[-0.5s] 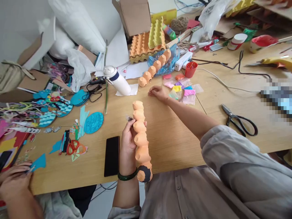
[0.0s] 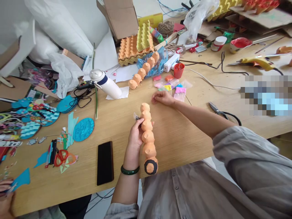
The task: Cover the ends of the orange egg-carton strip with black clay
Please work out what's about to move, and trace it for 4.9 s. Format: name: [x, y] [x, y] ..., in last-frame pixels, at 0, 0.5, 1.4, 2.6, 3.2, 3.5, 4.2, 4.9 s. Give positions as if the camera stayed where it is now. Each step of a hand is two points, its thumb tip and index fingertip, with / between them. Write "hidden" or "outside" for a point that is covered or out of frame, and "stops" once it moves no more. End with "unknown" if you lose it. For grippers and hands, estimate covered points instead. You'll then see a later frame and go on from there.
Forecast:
orange egg-carton strip with black clay ring: [148, 137] [154, 130] [151, 129] stops
small clear bag of black clay: [136, 117] [143, 114] [136, 113] [146, 115] [143, 113] [143, 114] [145, 117] [147, 118]
left hand: [144, 118]/[143, 118] [151, 113]/[146, 112] [144, 111]/[141, 112] [146, 112]/[145, 114] [143, 111]/[143, 114] [142, 111]/[144, 111] [140, 115]/[147, 108] [141, 115]/[149, 114]
right hand: [152, 101]/[153, 101] [161, 98]/[160, 97] [161, 96]/[160, 96] [148, 115]/[156, 120] [152, 114]/[154, 115] [150, 117]/[152, 119] [148, 124]/[142, 117] [147, 123]/[152, 124]

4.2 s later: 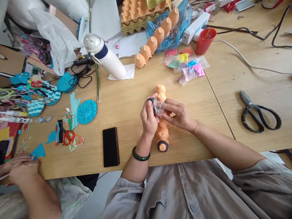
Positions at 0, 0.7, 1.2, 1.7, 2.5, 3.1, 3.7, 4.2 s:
small clear bag of black clay: [156, 106] [159, 106] [158, 105] [157, 104] [155, 103] [151, 102] [147, 102] [147, 100]
small piece of black clay: hidden hidden hidden hidden [167, 99] [165, 100] [172, 111] [177, 118]
left hand: [150, 103]/[158, 94] [152, 103]/[161, 102] [152, 99]/[161, 103] [149, 98]/[158, 101] [146, 96]/[154, 101] [142, 95]/[151, 99] [137, 95]/[147, 98] [135, 95]/[147, 97]
right hand: [159, 114]/[152, 105] [160, 114]/[164, 115] [161, 112]/[161, 112] [160, 109]/[161, 107] [163, 104]/[164, 102] [163, 100]/[164, 98] [174, 113]/[169, 114] [169, 118]/[169, 120]

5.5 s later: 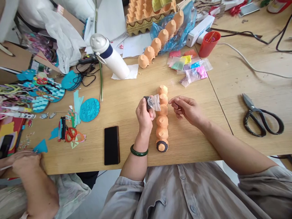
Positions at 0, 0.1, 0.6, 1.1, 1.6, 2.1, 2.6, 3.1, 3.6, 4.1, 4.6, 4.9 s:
small clear bag of black clay: [152, 102] [153, 103] [158, 104] [162, 106] [163, 107] [162, 106] [162, 106] [160, 105] [159, 106] [158, 105] [156, 104] [155, 104]
small piece of black clay: hidden hidden hidden [175, 113] [176, 112] [176, 111] [177, 107] [177, 108] [171, 106] [172, 105] [170, 99] [172, 101]
left hand: [144, 96]/[153, 99] [144, 97]/[153, 99] [150, 99]/[157, 100] [156, 100]/[162, 103] [157, 101]/[163, 104] [154, 99]/[162, 102] [154, 99]/[161, 102] [152, 98]/[159, 101] [151, 98]/[160, 101] [150, 97]/[159, 99] [148, 97]/[156, 99] [146, 97]/[155, 99]
right hand: [171, 101]/[170, 104] [170, 103]/[169, 105] [170, 108]/[165, 107] [166, 112]/[163, 111] [168, 111]/[169, 114] [167, 111]/[165, 111] [170, 110]/[167, 110] [169, 111]/[167, 110] [171, 107]/[169, 109] [172, 104]/[172, 107] [174, 98]/[168, 99] [170, 98]/[170, 103]

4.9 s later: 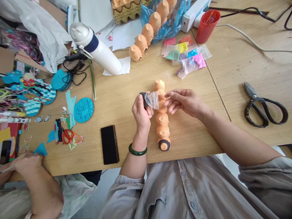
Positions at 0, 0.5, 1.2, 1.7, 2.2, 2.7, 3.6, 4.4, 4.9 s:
small clear bag of black clay: [150, 100] [150, 100] [151, 100] [153, 100] [157, 102] [159, 103] [161, 104] [146, 98] [146, 98]
left hand: [139, 92]/[149, 94] [138, 92]/[150, 95] [140, 93]/[150, 95] [141, 94]/[151, 96] [148, 96]/[157, 99] [151, 95]/[161, 99] [153, 93]/[160, 104] [136, 92]/[146, 97] [136, 91]/[145, 96]
right hand: [165, 92]/[166, 97] [168, 97]/[168, 95] [167, 89]/[172, 100] [164, 102]/[164, 102] [161, 108]/[158, 103] [162, 107]/[162, 108] [165, 106]/[164, 109] [169, 95]/[165, 91] [167, 94]/[171, 99]

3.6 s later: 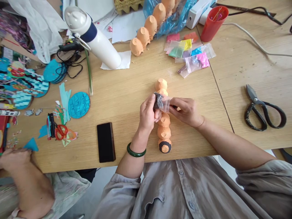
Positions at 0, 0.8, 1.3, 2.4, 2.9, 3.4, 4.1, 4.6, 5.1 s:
small clear bag of black clay: [161, 102] [146, 95] [146, 96] [151, 96] [160, 99] [157, 102] [155, 105] [159, 98] [160, 56]
left hand: [154, 91]/[161, 103] [136, 88]/[146, 94] [137, 88]/[146, 93] [140, 90]/[152, 93] [153, 93]/[158, 94] [162, 96]/[160, 97] [162, 97]/[160, 99] [164, 84]/[158, 91] [152, 42]/[151, 42]
right hand: [166, 105]/[165, 107] [170, 94]/[166, 89] [170, 93]/[172, 98] [170, 92]/[171, 94] [168, 98]/[171, 106] [166, 103]/[175, 110] [165, 111]/[170, 116] [170, 99]/[172, 107] [186, 78]/[181, 78]

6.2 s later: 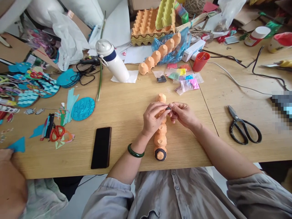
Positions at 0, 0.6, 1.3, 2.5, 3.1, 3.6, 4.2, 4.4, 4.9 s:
left hand: [169, 110]/[170, 107] [168, 109]/[169, 105] [169, 111]/[170, 106] [169, 110]/[169, 104] [167, 109]/[169, 105] [169, 109]/[169, 105] [167, 109]/[168, 107] [169, 110]/[169, 106] [158, 102]/[157, 100]

